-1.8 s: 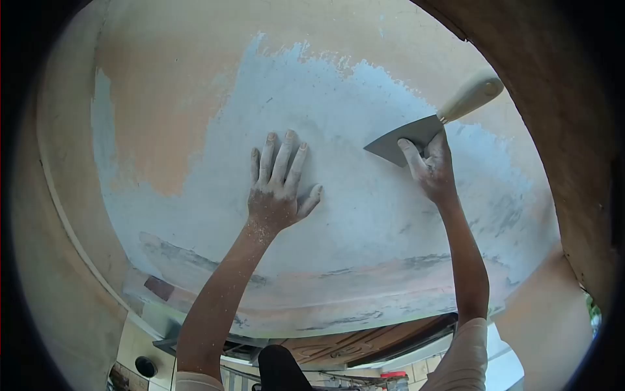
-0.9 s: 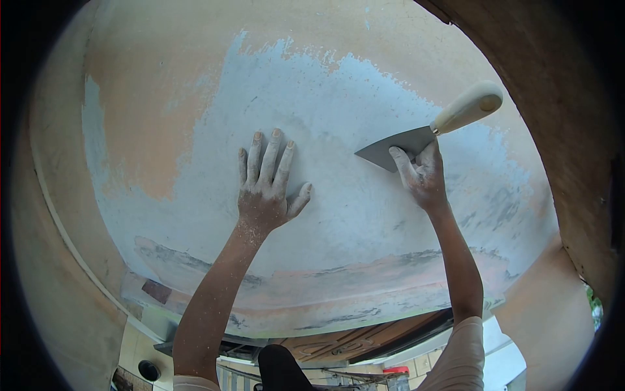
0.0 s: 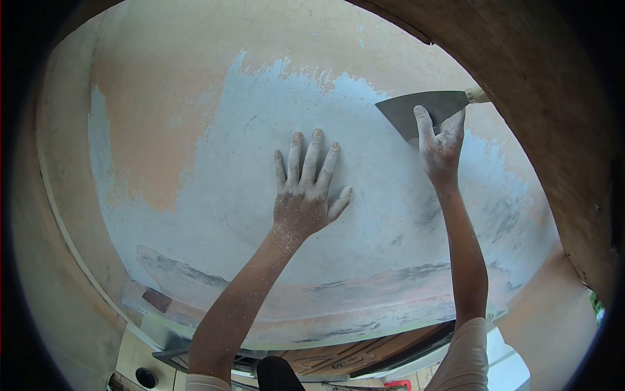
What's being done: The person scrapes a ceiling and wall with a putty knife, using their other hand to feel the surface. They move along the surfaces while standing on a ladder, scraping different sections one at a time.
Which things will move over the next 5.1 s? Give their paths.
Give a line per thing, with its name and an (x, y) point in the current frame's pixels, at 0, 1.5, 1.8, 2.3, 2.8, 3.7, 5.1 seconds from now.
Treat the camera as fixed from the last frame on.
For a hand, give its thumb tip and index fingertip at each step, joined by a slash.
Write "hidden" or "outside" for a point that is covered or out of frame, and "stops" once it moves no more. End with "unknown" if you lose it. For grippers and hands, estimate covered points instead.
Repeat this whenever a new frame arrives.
putty knife with wooden handle: (449, 101) (444, 89) (427, 88) (445, 86) (381, 74) (323, 92) (327, 126)
right hand: (413, 109)/(438, 83) (410, 98)/(429, 78) (398, 106)/(412, 80) (408, 98)/(432, 73) (362, 92)/(376, 65) (307, 116)/(314, 88) (292, 146)/(306, 122)

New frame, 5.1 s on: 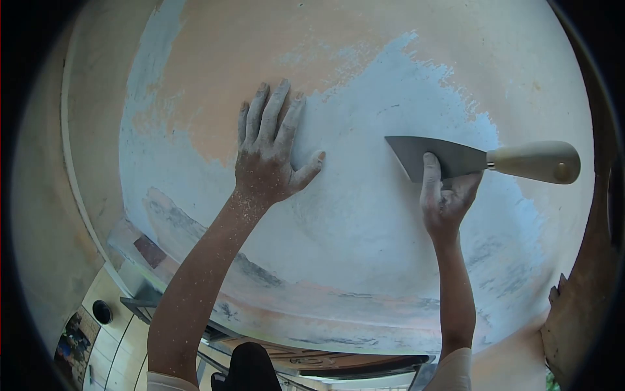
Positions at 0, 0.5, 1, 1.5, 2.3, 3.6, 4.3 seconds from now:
putty knife with wooden handle: (474, 159) (456, 134) (424, 116) (401, 95) (372, 220) outside (348, 390)
left hand: (319, 149)/(300, 97) (305, 141)/(299, 100) (281, 129)/(271, 94) (269, 124)/(259, 93) (267, 123)/(255, 89) (307, 258)/(310, 216) (310, 264)/(315, 214)
right hand: (426, 157)/(455, 144) (401, 142)/(439, 119) (387, 126)/(421, 100) (362, 118)/(388, 85) (330, 234)/(347, 209) outside outside

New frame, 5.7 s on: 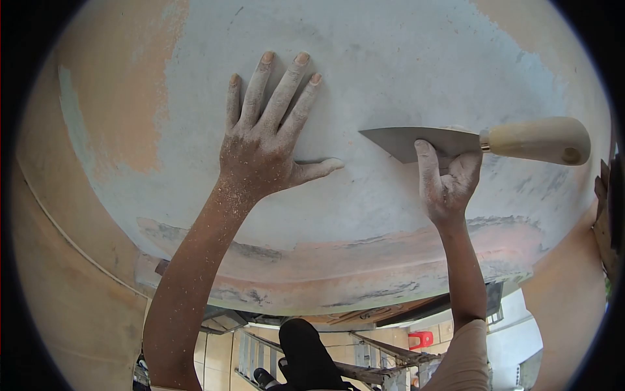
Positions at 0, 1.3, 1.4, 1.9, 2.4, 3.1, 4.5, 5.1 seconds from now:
putty knife with wooden handle: (469, 142) (440, 158) (460, 155) (455, 156) (430, 147) (453, 128) (372, 104) (469, 135)
right hand: (413, 151)/(436, 131) (396, 161)/(405, 149) (404, 155)/(417, 143) (409, 153)/(428, 138) (402, 146)/(414, 135) (402, 138)/(418, 123) (328, 133)/(338, 105) (424, 135)/(448, 113)

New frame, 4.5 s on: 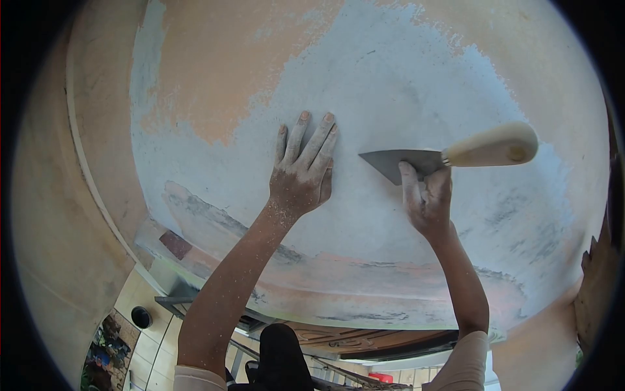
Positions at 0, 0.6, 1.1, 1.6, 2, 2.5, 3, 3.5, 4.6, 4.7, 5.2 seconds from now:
putty knife with wooden handle: (436, 159) (487, 196) (470, 194) (466, 191) (461, 188) (460, 187) (462, 188) (479, 194) (492, 190) (505, 174) (437, 150)
left hand: (329, 158)/(333, 127) (330, 178)/(322, 136) (283, 249)/(266, 210) (271, 248)/(263, 224) (257, 263)/(240, 216) (249, 220)/(230, 173) (255, 201)/(234, 168) (258, 200)/(239, 171) (392, 112)/(393, 58) (386, 116)/(389, 63) (385, 117)/(388, 63)
right hand: (400, 169)/(416, 153) (458, 189)/(478, 178) (446, 194)/(465, 180) (441, 190)/(454, 177) (437, 192)/(448, 178) (435, 191)/(448, 177) (438, 190)/(454, 178) (459, 202)/(463, 191) (458, 173)/(473, 171) (475, 154)/(492, 145) (434, 128)/(433, 102)

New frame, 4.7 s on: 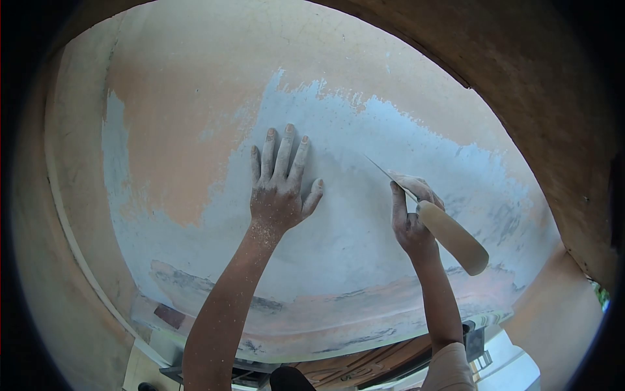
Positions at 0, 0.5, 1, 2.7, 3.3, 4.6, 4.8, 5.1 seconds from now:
putty knife with wooden handle: (415, 198) (352, 201) (337, 200) (324, 217) (338, 197) (343, 202) (345, 199) (354, 205)
left hand: (314, 180)/(305, 139) (313, 181)/(305, 140) (314, 179)/(306, 140) (331, 207)/(317, 178) (333, 218)/(318, 209) (340, 175)/(324, 148) (341, 176)/(329, 147) (346, 183)/(342, 155)
right hand: (387, 191)/(396, 182) (348, 183)/(340, 167) (347, 183)/(335, 173) (350, 172)/(344, 172) (341, 191)/(336, 181) (357, 195)/(348, 174) (352, 241)/(370, 207) (353, 237)/(350, 211)

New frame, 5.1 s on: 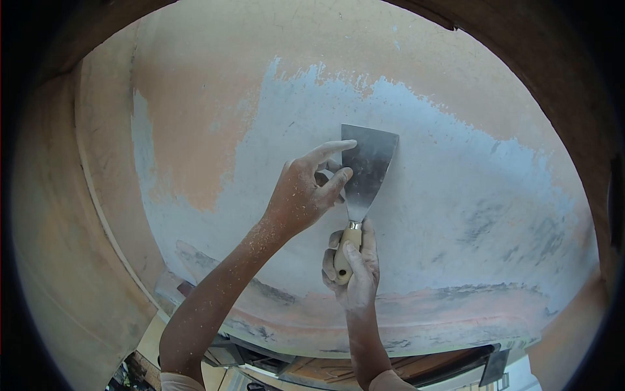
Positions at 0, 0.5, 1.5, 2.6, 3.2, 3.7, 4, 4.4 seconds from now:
putty knife with wooden handle: (359, 203) (378, 210) (400, 205) (385, 183) (376, 173) (379, 179) (382, 174) (388, 174)
left hand: (348, 178)/(347, 146) (361, 194)/(378, 164) (382, 190)/(397, 157) (364, 161)/(378, 126) (364, 157)/(372, 125) (369, 168)/(374, 135) (371, 164)/(377, 133) (377, 162)/(376, 131)
right hand: (354, 240)/(359, 210) (374, 247)/(389, 214) (398, 242)/(411, 210) (387, 209)/(390, 174) (382, 198)/(373, 176) (386, 205)/(377, 183) (389, 201)/(380, 178) (398, 201)/(387, 183)

